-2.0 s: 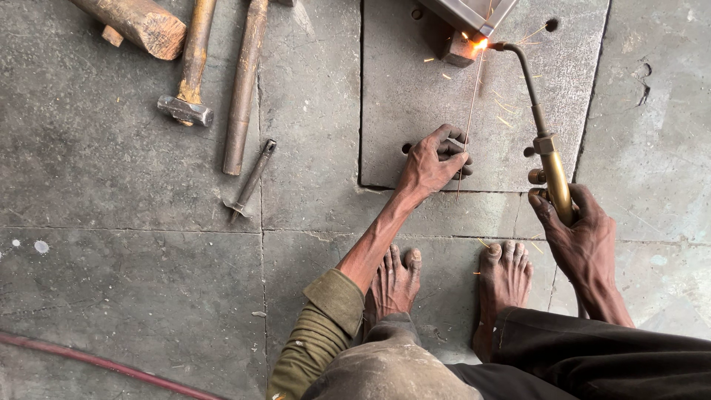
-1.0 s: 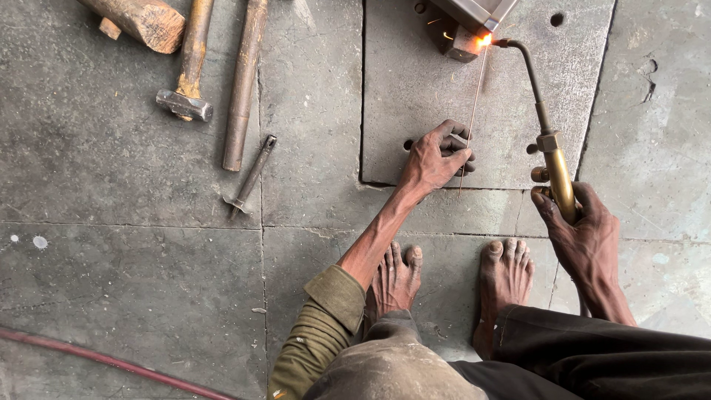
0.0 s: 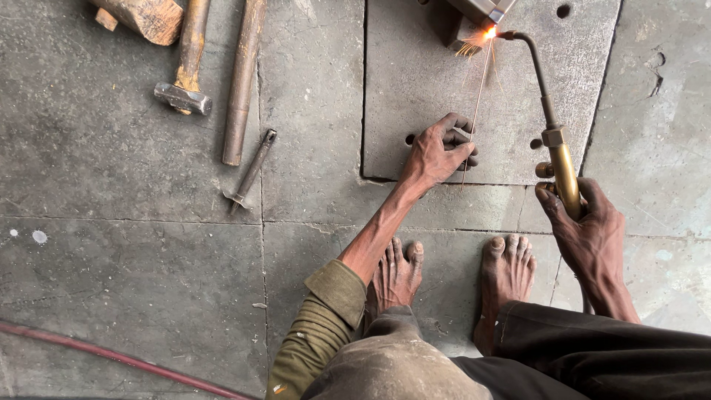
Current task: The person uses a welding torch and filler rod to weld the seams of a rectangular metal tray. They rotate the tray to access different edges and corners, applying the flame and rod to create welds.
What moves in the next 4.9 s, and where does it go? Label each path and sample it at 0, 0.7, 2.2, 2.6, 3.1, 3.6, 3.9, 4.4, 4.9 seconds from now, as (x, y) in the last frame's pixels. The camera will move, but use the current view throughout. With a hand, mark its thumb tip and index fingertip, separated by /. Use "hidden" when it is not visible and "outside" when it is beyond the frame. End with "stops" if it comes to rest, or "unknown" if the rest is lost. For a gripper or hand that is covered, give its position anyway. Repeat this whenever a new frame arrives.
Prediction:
brass welding torch: (552, 137) (551, 137) outside (651, 123) (544, 172) (540, 174) (535, 172) stops
thin filler rod: (475, 112) (475, 112) (432, 148) (375, 32) outside (401, 10) (398, 23) (392, 18) (393, 25)
left hand: (469, 146)/(470, 131) (468, 145)/(469, 130) (414, 162)/(424, 149) (337, 23)/(344, 22) outside (397, 14)/(388, 14) (395, 27)/(387, 26) (388, 23)/(376, 24) (389, 30)/(378, 26)
right hand: (542, 197)/(563, 195) (540, 197)/(561, 194) (641, 202)/(632, 195) (630, 185)/(614, 177) (537, 217)/(544, 204) (528, 220)/(543, 209) stops

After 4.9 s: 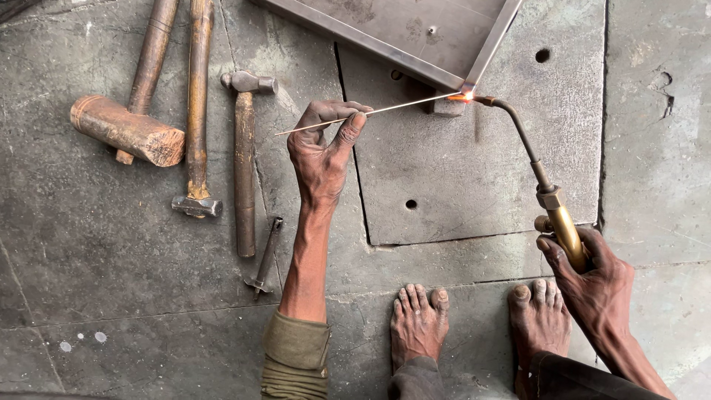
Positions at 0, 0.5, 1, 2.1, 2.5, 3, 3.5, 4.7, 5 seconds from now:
left hand: (364, 119)/(355, 117) (365, 120)/(357, 119) (366, 121)/(357, 120) (366, 122)/(358, 121) (367, 122)/(359, 121) (371, 124)/(363, 122) (372, 124)/(363, 120) (374, 116)/(368, 113) (375, 113)/(369, 110)

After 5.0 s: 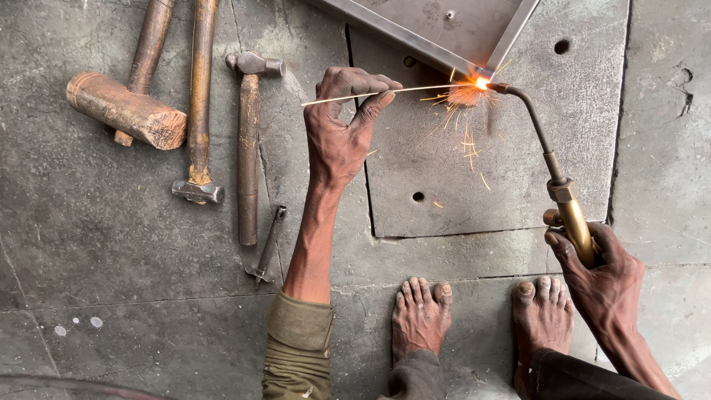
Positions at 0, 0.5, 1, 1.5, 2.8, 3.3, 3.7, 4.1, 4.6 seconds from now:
brass welding torch: (561, 191) (560, 192) (562, 191) (563, 190) outside (673, 53) outside (622, 152) (607, 148)
thin filler rod: (390, 91) (390, 90) (392, 95) (392, 97) outside outside (271, 40) (341, 136) (331, 151)
rectangular metal tray: (422, 16) (422, 16) (422, 16) (422, 16) outside outside (464, 24) stops
left hand: (393, 95)/(386, 92) (392, 94)/(387, 91) (398, 101)/(394, 93) (399, 105)/(395, 95) (364, 20)/(376, 10) outside (236, 26)/(285, 37) (320, 145)/(323, 142) (307, 158)/(310, 158)
right hand: (552, 242)/(575, 234) (551, 242)/(573, 235) (553, 241)/(575, 238) (553, 241)/(575, 236) (613, 239)/(622, 233) (519, 272)/(542, 261) (509, 289)/(523, 281) (516, 299)/(530, 295) (514, 304)/(526, 296)

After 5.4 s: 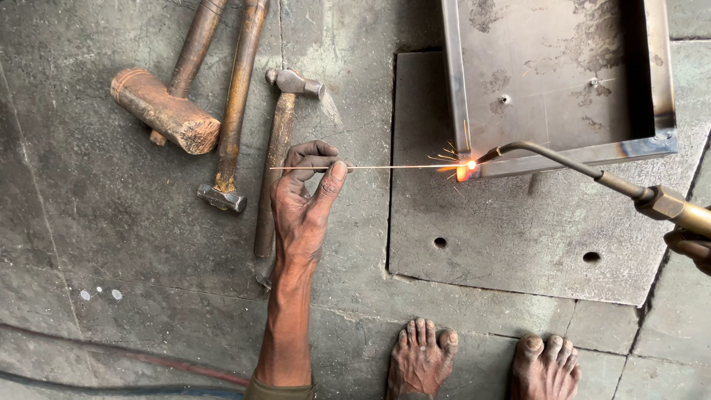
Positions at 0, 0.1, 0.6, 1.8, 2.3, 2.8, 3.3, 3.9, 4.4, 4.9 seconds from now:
thin filler rod: (368, 168) (368, 167) (369, 171) (368, 175) (369, 177) (369, 180) (370, 178) (372, 178) (370, 178) (303, 155)
left hand: (345, 172)/(349, 171) (345, 173)/(349, 170) (349, 176)/(349, 173) (351, 181)/(352, 176) (354, 184)/(356, 179) (356, 185)/(356, 181) (356, 185)/(356, 180) (358, 184)/(358, 179) (354, 183)/(357, 179) (291, 167)/(301, 153)
right hand: (522, 343)/(535, 334) (524, 343)/(537, 334) (525, 344)/(539, 337) (530, 345)/(545, 346) (534, 345)/(546, 350) (532, 348)/(544, 350) (536, 345)/(547, 350) (535, 346)/(546, 349) (532, 344)/(543, 345) (533, 347)/(545, 340)

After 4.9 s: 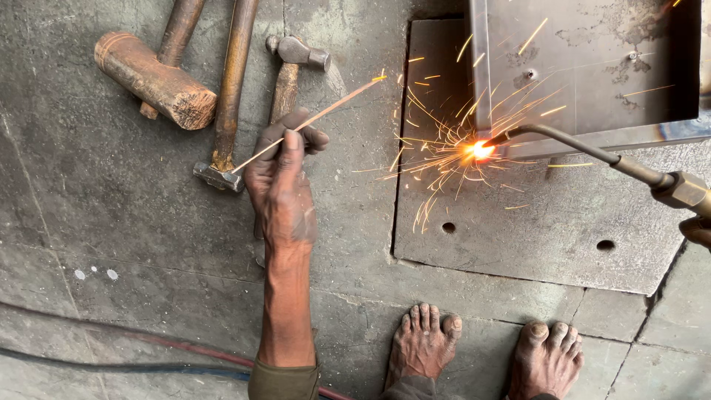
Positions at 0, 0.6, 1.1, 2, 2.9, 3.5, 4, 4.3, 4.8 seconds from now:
brass welding torch: (680, 190) hidden hidden outside (655, 273) stops
thin filler rod: (308, 123) outside outside (551, 35) (515, 150) (516, 139) (515, 143) (516, 143) (513, 155)
rectangular metal tray: (590, 51) (590, 20) outside outside outside stops
left hand: (294, 137)/(305, 121) outside outside (469, 83)/(493, 83) (496, 159)/(509, 147) (496, 150)/(502, 136) (498, 154)/(506, 141) (499, 155)/(506, 141) (499, 165)/(505, 153)
right hand: (532, 328)/(543, 322) (528, 320)/(536, 317) (477, 301)/(495, 278) outside (626, 312)/(637, 302) (628, 314)/(643, 304) stops

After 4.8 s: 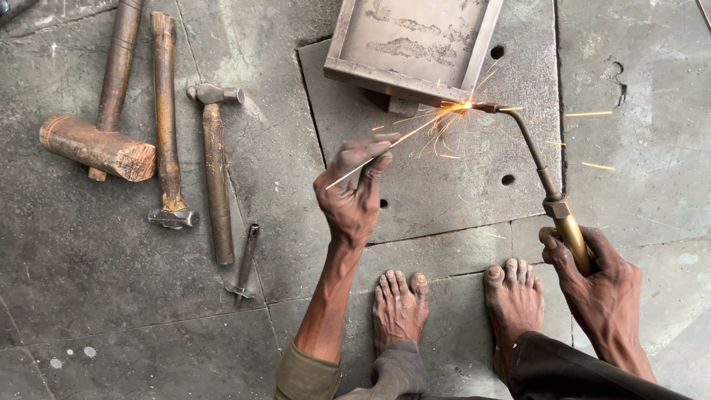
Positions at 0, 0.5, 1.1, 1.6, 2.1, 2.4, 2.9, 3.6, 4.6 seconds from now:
thin filler rod: (393, 146) (402, 151) (415, 160) (432, 170) (437, 171) stops
left hand: (388, 156)/(387, 146) (401, 163)/(396, 155) (410, 170)/(416, 164) (419, 186)/(432, 176) (432, 190)/(438, 181) (438, 195)/(441, 187) stops

